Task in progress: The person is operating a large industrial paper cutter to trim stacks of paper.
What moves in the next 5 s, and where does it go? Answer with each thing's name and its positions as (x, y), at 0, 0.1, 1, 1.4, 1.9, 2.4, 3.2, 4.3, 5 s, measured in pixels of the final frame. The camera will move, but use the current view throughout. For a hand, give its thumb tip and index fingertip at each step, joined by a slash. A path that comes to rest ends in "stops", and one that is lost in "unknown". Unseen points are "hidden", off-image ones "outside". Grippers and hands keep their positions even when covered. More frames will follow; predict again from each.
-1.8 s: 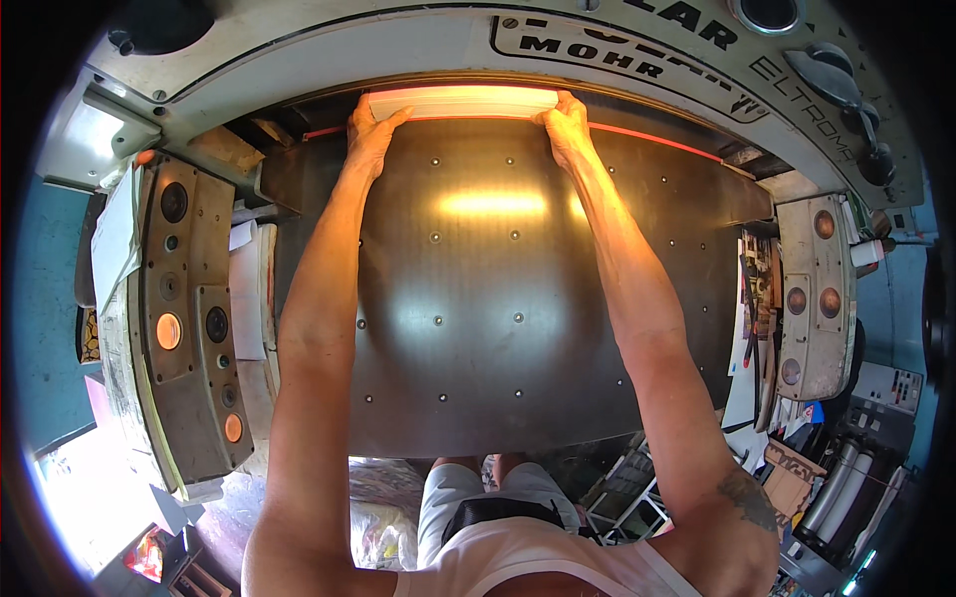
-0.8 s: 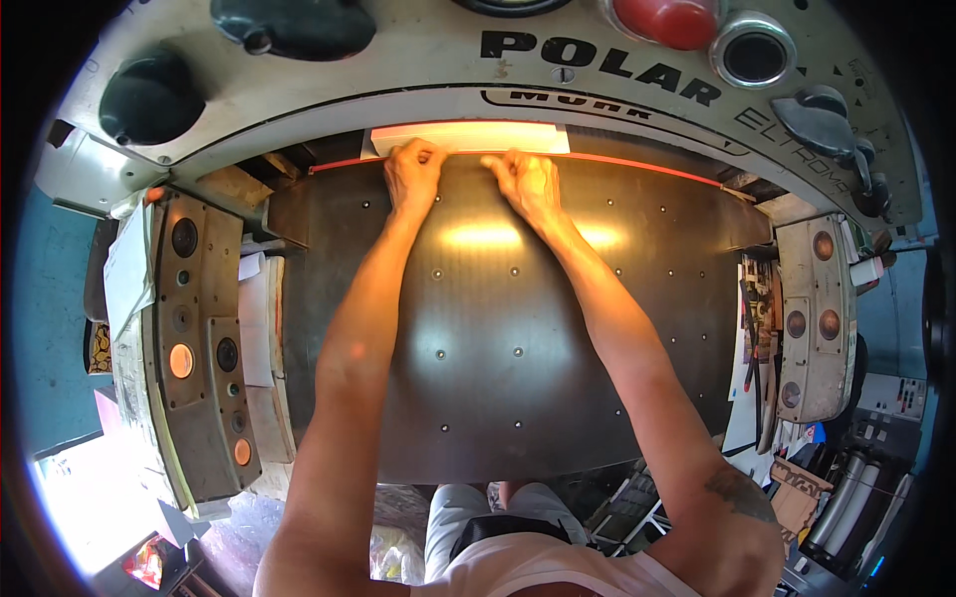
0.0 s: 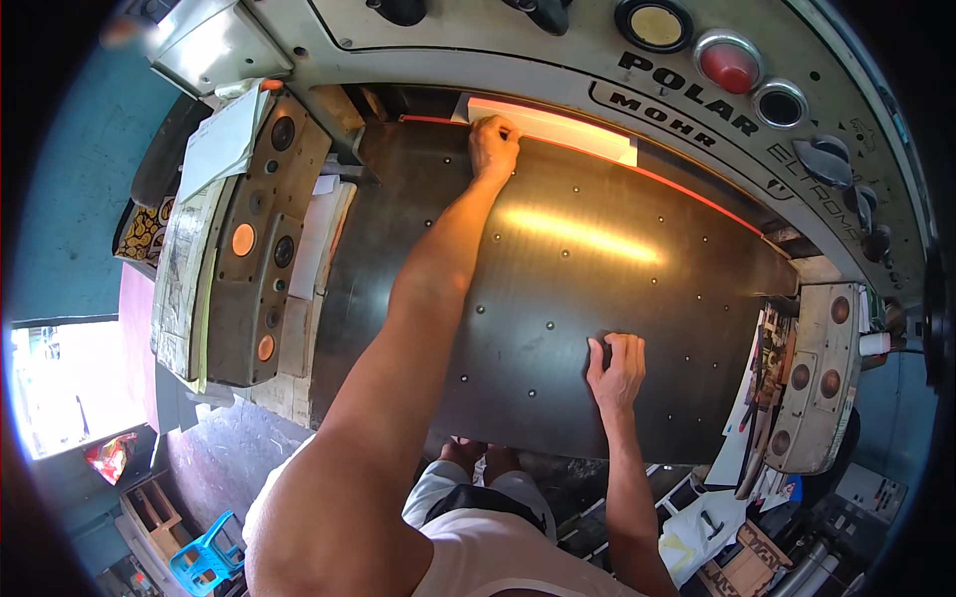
left hand: (519, 135)/(504, 127) (506, 133)/(487, 126) (489, 121)/(463, 94) (505, 130)/(467, 95) (561, 160)/(537, 147) (569, 136)/(546, 140) (568, 134)/(543, 138) (414, 416)/(422, 369) (386, 412)/(394, 363)
right hand: (597, 339)/(609, 339) (601, 335)/(615, 339) (577, 326)/(599, 330) (578, 326)/(602, 328) (581, 323)/(603, 325) (581, 324)/(603, 328) (581, 324)/(602, 326) (619, 431)/(636, 410) (677, 472)/(702, 445)

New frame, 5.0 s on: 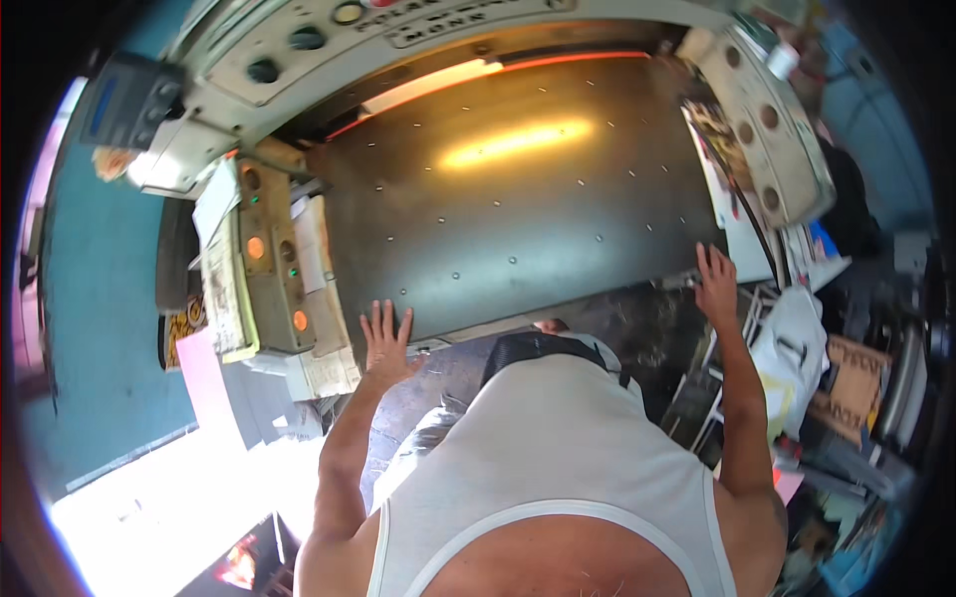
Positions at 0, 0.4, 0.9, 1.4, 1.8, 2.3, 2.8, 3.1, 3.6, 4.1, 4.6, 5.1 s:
bunch of white paper strips: hidden hidden (418, 105) (418, 105) (418, 105) (410, 109) (416, 122) (424, 167) (427, 225) (503, 305) (589, 419) (478, 540)
left hand: (419, 356)/(402, 310) (419, 363)/(404, 313) (419, 362)/(405, 311) (423, 356)/(408, 304) (425, 358)/(411, 307) (426, 367)/(414, 316) (425, 369)/(414, 317) (426, 370)/(414, 320) (423, 366)/(411, 314) (424, 357)/(412, 304) (422, 340)/(401, 291) (420, 309)/(409, 262)
right hand: (699, 284)/(699, 242) (696, 282)/(697, 240) (696, 280)/(698, 238) (694, 279)/(698, 233) (562, 172)/(542, 141) (457, 108)/(444, 86) (434, 115)/(421, 91) (442, 173)/(434, 164) (441, 239)/(433, 216) (513, 312)/(520, 310) (576, 414)/(584, 413) (461, 529)/(468, 539)

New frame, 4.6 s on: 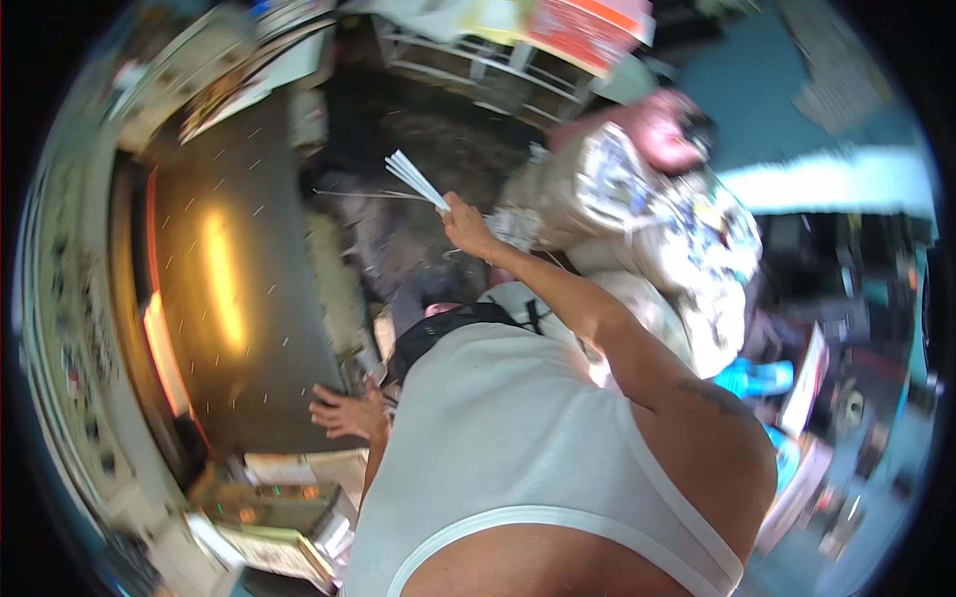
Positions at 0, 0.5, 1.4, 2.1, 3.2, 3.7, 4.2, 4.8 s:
pink paper stack: (161, 358) (161, 358) (161, 358) (161, 358) (161, 358) (169, 362) (170, 360) (185, 335)
bunch of white paper strips: (436, 199) (643, 328) hidden hidden hidden hidden hidden hidden
left hand: (368, 373)/(314, 388) (342, 372)/(285, 378) (331, 374)/(290, 386) (298, 368)/(279, 381) (189, 407)/(201, 423) (192, 426)/(197, 425) (200, 416)/(203, 416) (256, 392)/(256, 390)
right hand: (448, 212)/(448, 203) (626, 348)/(640, 340) (583, 328)/(586, 324) (460, 104)/(457, 94) (174, 264)/(172, 252) (160, 300)/(164, 296) (164, 296)/(169, 291) (208, 251)/(215, 241)

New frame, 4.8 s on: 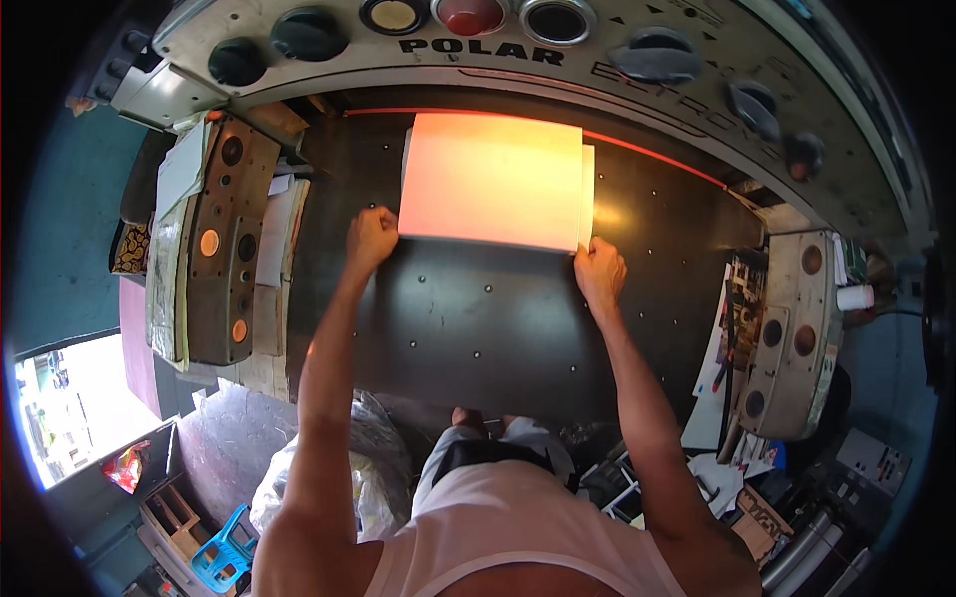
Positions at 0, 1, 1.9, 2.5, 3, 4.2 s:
pink paper stack: (493, 181) (502, 331) (509, 336) stops
white printed sheet: (589, 194) (433, 280) (410, 293) stops
left hand: (389, 224)/(392, 221) (461, 360)/(439, 336) (439, 348)/(424, 341) (441, 332)/(431, 347) (442, 332)/(431, 339) (440, 336)/(432, 355)
right hand: (581, 245)/(588, 255) (593, 327)/(600, 341) (568, 328)/(569, 313) (563, 325)/(561, 311) (560, 333)/(563, 307) (562, 339)/(562, 318)

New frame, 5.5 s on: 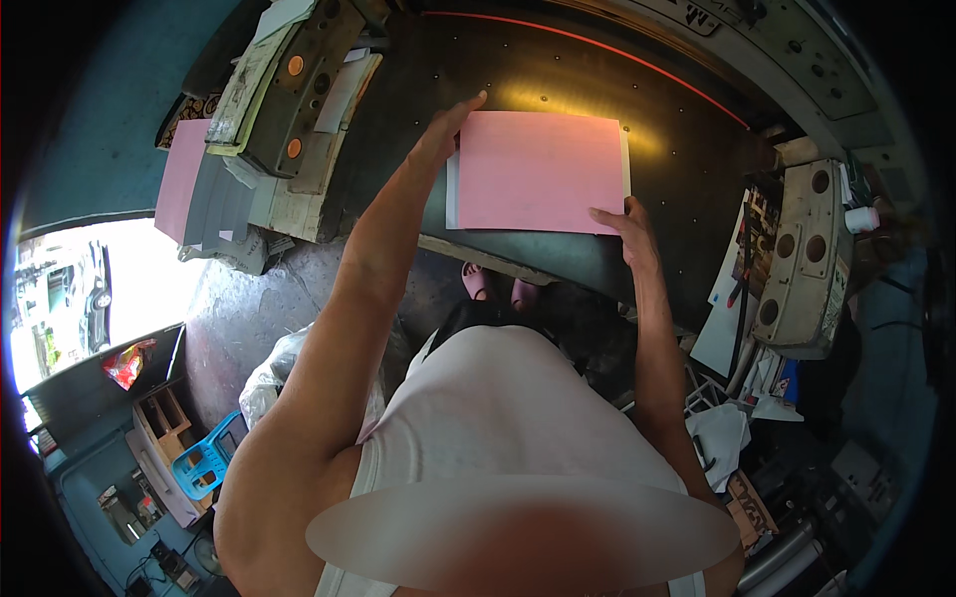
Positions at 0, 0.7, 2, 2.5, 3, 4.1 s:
pink paper stack: (539, 172) (554, 191) (162, 202) (188, 163) (175, 160) (175, 160)
pink paper stack with red edge: hidden hidden hidden hidden outside (607, 552)
left hand: (485, 98)/(484, 119) (503, 174)/(478, 136) (120, 248)/(130, 235) (154, 199)/(163, 206) (189, 190)/(192, 184) (611, 408)/(621, 408)
right hand: (592, 210)/(607, 200) (602, 208)/(626, 189) (157, 129)/(194, 103) (188, 115)/(208, 100) (219, 189)/(210, 161) (567, 569)/(551, 563)

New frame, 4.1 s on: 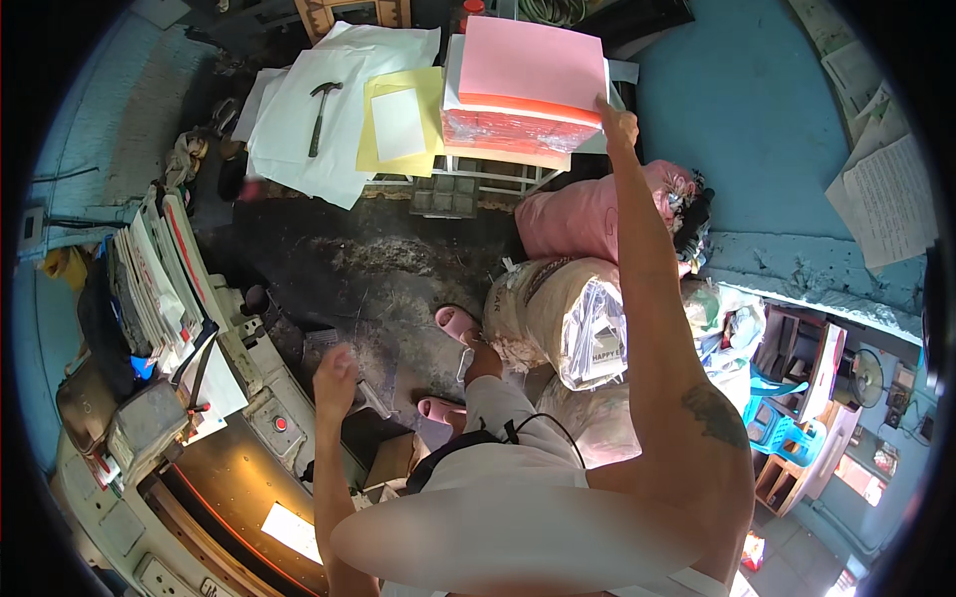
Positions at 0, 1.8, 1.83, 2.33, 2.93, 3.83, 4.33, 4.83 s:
pink paper stack with red edge: (532, 67) (531, 60) (536, 63) (517, 122) outside outside outside outside
left hand: (356, 361)/(348, 345) (509, 65)/(503, 78) (510, 63)/(504, 76) (482, 150)/(454, 157) (329, 538)/(327, 530) (295, 569)/(296, 556) (360, 588)/(377, 582) (331, 580)/(338, 571)
right hand: (601, 98)/(616, 117) (592, 79)/(574, 81) (595, 81)/(575, 82) (603, 171)/(592, 157) (309, 472)/(287, 448) (261, 532)/(267, 520) (328, 578)/(330, 565) (282, 552)/(281, 542)

